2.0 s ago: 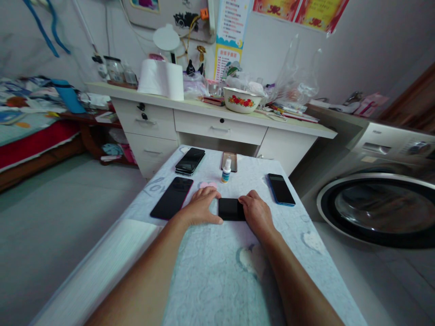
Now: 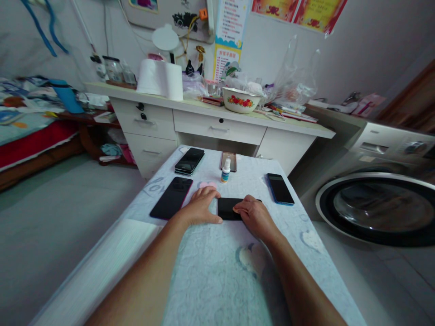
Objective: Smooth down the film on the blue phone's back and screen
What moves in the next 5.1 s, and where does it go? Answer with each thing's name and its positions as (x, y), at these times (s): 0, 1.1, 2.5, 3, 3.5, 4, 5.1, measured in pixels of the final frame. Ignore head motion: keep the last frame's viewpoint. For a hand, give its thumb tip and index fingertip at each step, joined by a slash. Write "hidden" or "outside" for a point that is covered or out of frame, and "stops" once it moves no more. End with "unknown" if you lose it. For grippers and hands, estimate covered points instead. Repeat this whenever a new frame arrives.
right hand: (239, 209)/(233, 211) (244, 199)/(239, 200) (237, 216)/(229, 220) (238, 215)/(230, 220) (240, 209)/(233, 211) (242, 200)/(237, 201) (233, 216)/(226, 219)

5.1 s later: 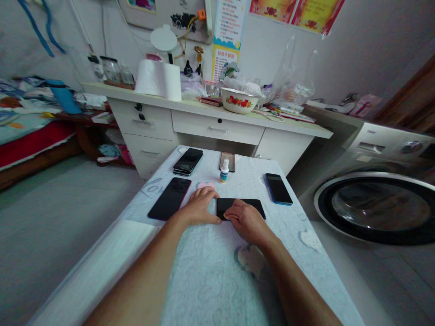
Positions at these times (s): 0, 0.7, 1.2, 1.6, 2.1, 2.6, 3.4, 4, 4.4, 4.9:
right hand: (232, 216)/(224, 220) (247, 217)/(242, 220) (242, 210)/(237, 214) (249, 199)/(245, 201) (245, 200)/(242, 203) (239, 209)/(234, 213) (245, 200)/(240, 203) (240, 200)/(236, 202) (237, 206)/(232, 209) (236, 214)/(233, 221)

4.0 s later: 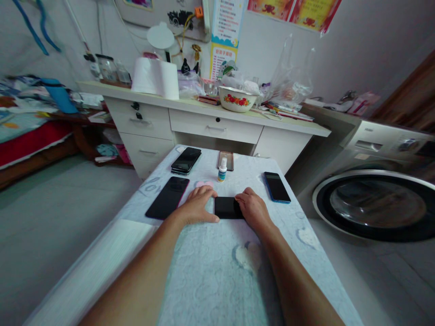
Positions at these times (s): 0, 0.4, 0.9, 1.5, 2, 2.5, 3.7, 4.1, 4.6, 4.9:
right hand: (238, 199)/(234, 201) (235, 205)/(231, 208) (234, 213)/(232, 219) (235, 218)/(229, 220) (243, 210)/(236, 210) (245, 206)/(240, 208) (251, 213)/(247, 215) (256, 211)/(256, 214) (258, 211)/(258, 214) (254, 212)/(252, 215)

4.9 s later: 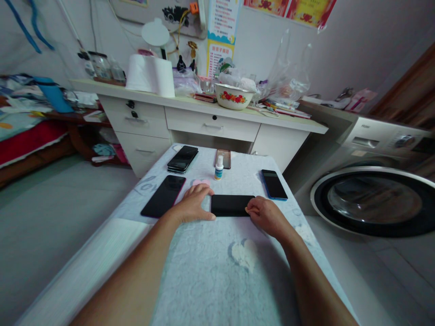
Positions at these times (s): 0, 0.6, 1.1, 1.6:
right hand: (251, 209)/(248, 212) (250, 213)/(248, 217) (260, 213)/(262, 217) (256, 202)/(254, 203)

